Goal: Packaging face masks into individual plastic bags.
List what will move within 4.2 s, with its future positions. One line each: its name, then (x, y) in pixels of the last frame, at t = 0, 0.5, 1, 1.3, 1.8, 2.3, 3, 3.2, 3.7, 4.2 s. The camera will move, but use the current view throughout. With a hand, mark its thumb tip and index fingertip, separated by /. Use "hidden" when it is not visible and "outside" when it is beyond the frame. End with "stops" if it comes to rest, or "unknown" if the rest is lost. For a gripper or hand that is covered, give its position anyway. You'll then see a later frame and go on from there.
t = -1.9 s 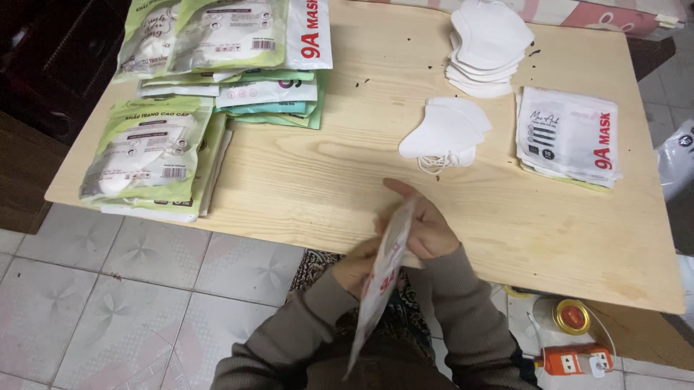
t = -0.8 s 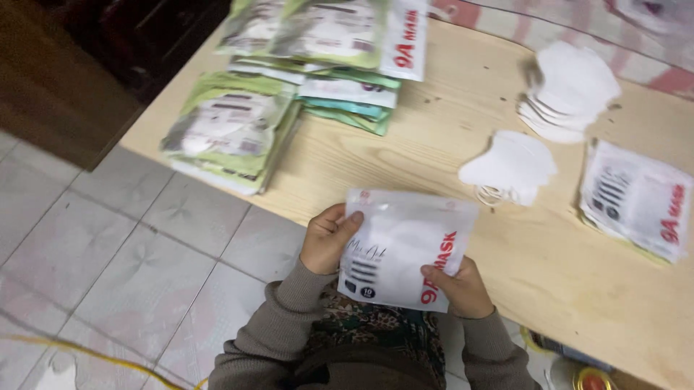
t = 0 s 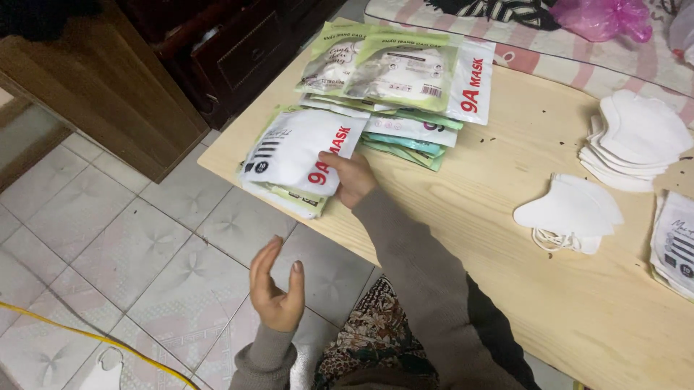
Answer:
gathered bunch of white face masks: hidden hidden hidden hidden hidden (584, 196) (519, 234) (512, 235) (494, 215) (499, 220)
white folded face mask: hidden hidden hidden hidden hidden hidden hidden hidden (594, 205) (524, 221)
left hand: (296, 264)/(279, 245) (355, 269)/(349, 250) (475, 230)/(475, 211) (519, 187)/(522, 182) (503, 183)/(507, 180) (500, 181)/(504, 179) (520, 204)/(528, 199) (514, 207)/(520, 203) (491, 188)/(496, 186) (489, 191)/(496, 192)
right hand: (318, 158)/(320, 147) (407, 199)/(404, 181) (602, 229)/(613, 219) (576, 212)/(608, 197) (578, 212)/(598, 202) (595, 209)/(609, 202) (587, 203)/(616, 194) (579, 211)/(622, 196) (613, 204)/(633, 196) (541, 208)/(553, 201)

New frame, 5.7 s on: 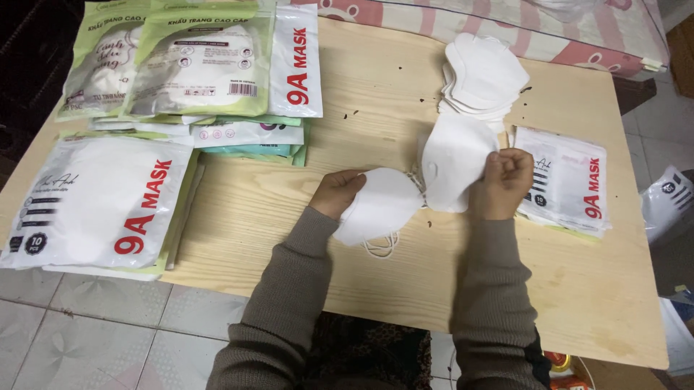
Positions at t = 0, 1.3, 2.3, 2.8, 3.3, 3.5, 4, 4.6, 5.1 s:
small pile of white face masks: (456, 167) (456, 167) (443, 167) (448, 170) (472, 169) (483, 162) (442, 187) (465, 187) (465, 187)
white folded face mask: (455, 160) (419, 234) hidden hidden hidden hidden hidden hidden hidden
left hand: (364, 175)/(370, 174) (365, 171)/(376, 172) (373, 178)/(380, 177) (370, 177)/(377, 175) (367, 174)/(374, 173) (366, 173)/(373, 173) (358, 173)/(367, 174) (361, 172)/(368, 172) (350, 171)/(356, 169)
right hand: (491, 156)/(500, 154) (425, 192)/(421, 185) (460, 163)/(477, 151) (451, 170)/(492, 148) (478, 171)/(522, 127) (469, 186)/(484, 131) (435, 180)/(463, 141) (465, 170)/(477, 156) (493, 166)/(495, 163)

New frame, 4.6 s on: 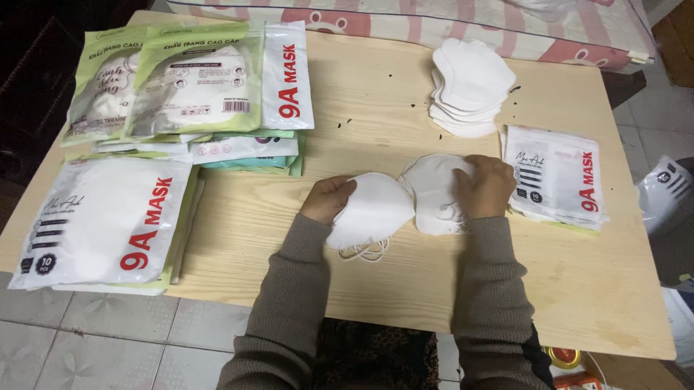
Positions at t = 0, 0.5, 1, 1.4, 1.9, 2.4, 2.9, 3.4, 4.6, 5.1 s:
gathered bunch of white face masks: (371, 210) (364, 208) (367, 206) (369, 202) (366, 207) (356, 203) (367, 206) (367, 204) (365, 206) (367, 198)
white folded face mask: (438, 186) (448, 182) (380, 197) hidden hidden hidden hidden hidden hidden hidden
white folded face mask: hidden hidden hidden hidden (436, 190) (406, 194) (373, 200) hidden hidden hidden
left hand: (355, 181)/(362, 180) (344, 180)/(350, 178) (347, 181)/(354, 178) (347, 180)/(352, 183) (347, 180)/(352, 183) (346, 178)/(352, 174) (353, 178)/(358, 173) (348, 179)/(352, 174) (349, 173)/(353, 169) (344, 173)/(346, 168)
right hand: (457, 172)/(468, 159) (483, 168)/(485, 165) (416, 183)/(418, 180) (430, 180)/(432, 175) (444, 183)/(461, 165) (418, 182)/(432, 161) (392, 187)/(407, 165) (438, 182)/(475, 148) (410, 184)/(416, 182) (446, 178)/(472, 160)

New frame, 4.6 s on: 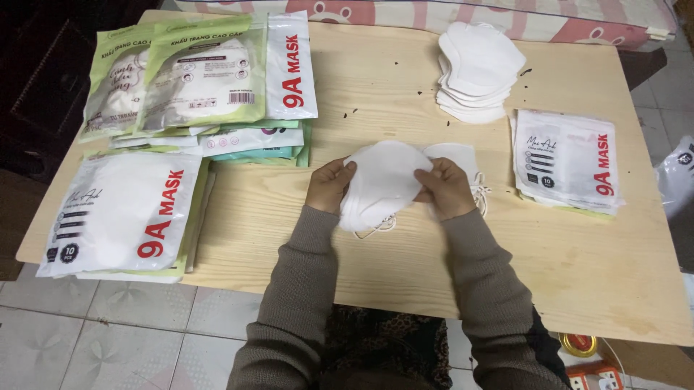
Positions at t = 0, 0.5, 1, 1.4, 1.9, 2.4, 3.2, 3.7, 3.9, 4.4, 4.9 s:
white folded face mask: hidden hidden (443, 166) (450, 154) (392, 177) (385, 181) hidden hidden hidden hidden hidden
white folded face mask: hidden hidden hidden hidden hidden hidden hidden (452, 152) (414, 167) (380, 180) hidden
right hand: (416, 171)/(422, 170) (453, 165)/(479, 146) (461, 164)/(477, 148) (469, 153)/(478, 147) (416, 164)/(428, 169) (406, 172)/(414, 175) (461, 172)/(482, 152) (479, 153)/(482, 150) (442, 161)/(446, 159) (407, 178)/(411, 182) (453, 172)/(476, 150)

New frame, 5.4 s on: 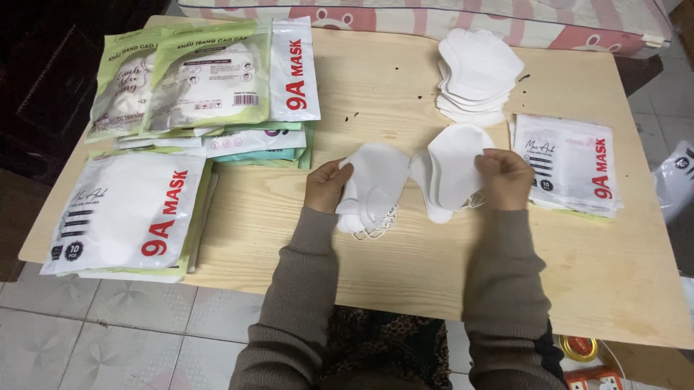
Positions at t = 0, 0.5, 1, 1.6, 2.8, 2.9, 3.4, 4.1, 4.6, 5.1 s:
gathered bunch of white face masks: (372, 187) (373, 188) (370, 200) (377, 196) (381, 189) (382, 189) (378, 180) (367, 172) (370, 167) (381, 169)
white folded face mask: (458, 165) (455, 177) (386, 186) (393, 185) (387, 182) (387, 182) hidden hidden hidden hidden
left hand: (350, 165)/(350, 161) (353, 165)/(352, 161) (358, 167)/(359, 162) (366, 170)/(368, 162) (353, 162)/(358, 158) (354, 162)/(358, 157) (358, 166)/(356, 160) (336, 158)/(334, 157) (350, 154)/(358, 146) (334, 163)/(353, 158)
right hand: (475, 160)/(481, 153) (469, 166)/(472, 158) (407, 173)/(413, 165) (408, 169)/(429, 143) (425, 164)/(430, 163) (424, 166)/(428, 163) (350, 224)/(354, 200) (403, 188)/(408, 153) (379, 196)/(391, 167) (390, 199)/(415, 157)

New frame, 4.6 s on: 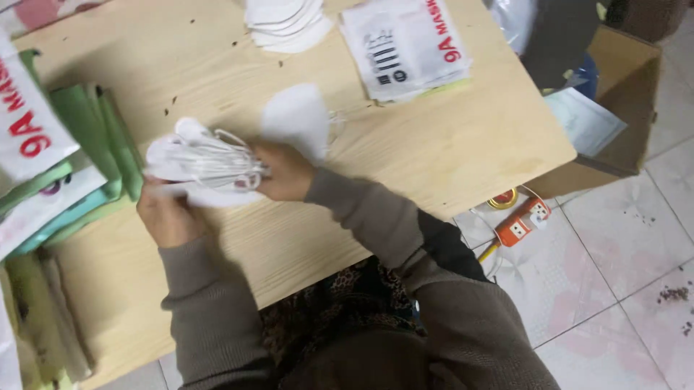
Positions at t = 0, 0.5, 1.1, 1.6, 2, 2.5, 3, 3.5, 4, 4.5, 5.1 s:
gathered bunch of white face masks: (206, 165) (224, 157) (228, 156) (228, 147) (233, 157) (211, 151) (235, 160) (252, 192) (243, 189) (234, 193) (231, 194)
left hand: (168, 165)/(179, 148) (167, 179)/(196, 159) (210, 178)/(208, 152) (251, 181)/(232, 154) (275, 190)/(250, 166) (230, 163)/(213, 159) (218, 166)/(170, 158) (219, 168)/(217, 150) (199, 160)/(233, 149) stops
right hand: (238, 187)/(230, 152) (249, 186)/(242, 131) (251, 176)/(247, 123) (248, 175)/(250, 110) (248, 182)/(247, 112) (247, 165)/(250, 132) (269, 161)/(263, 132) (252, 192)/(241, 169) (262, 172)/(238, 160) (251, 192)/(219, 148) (258, 198)/(223, 152)

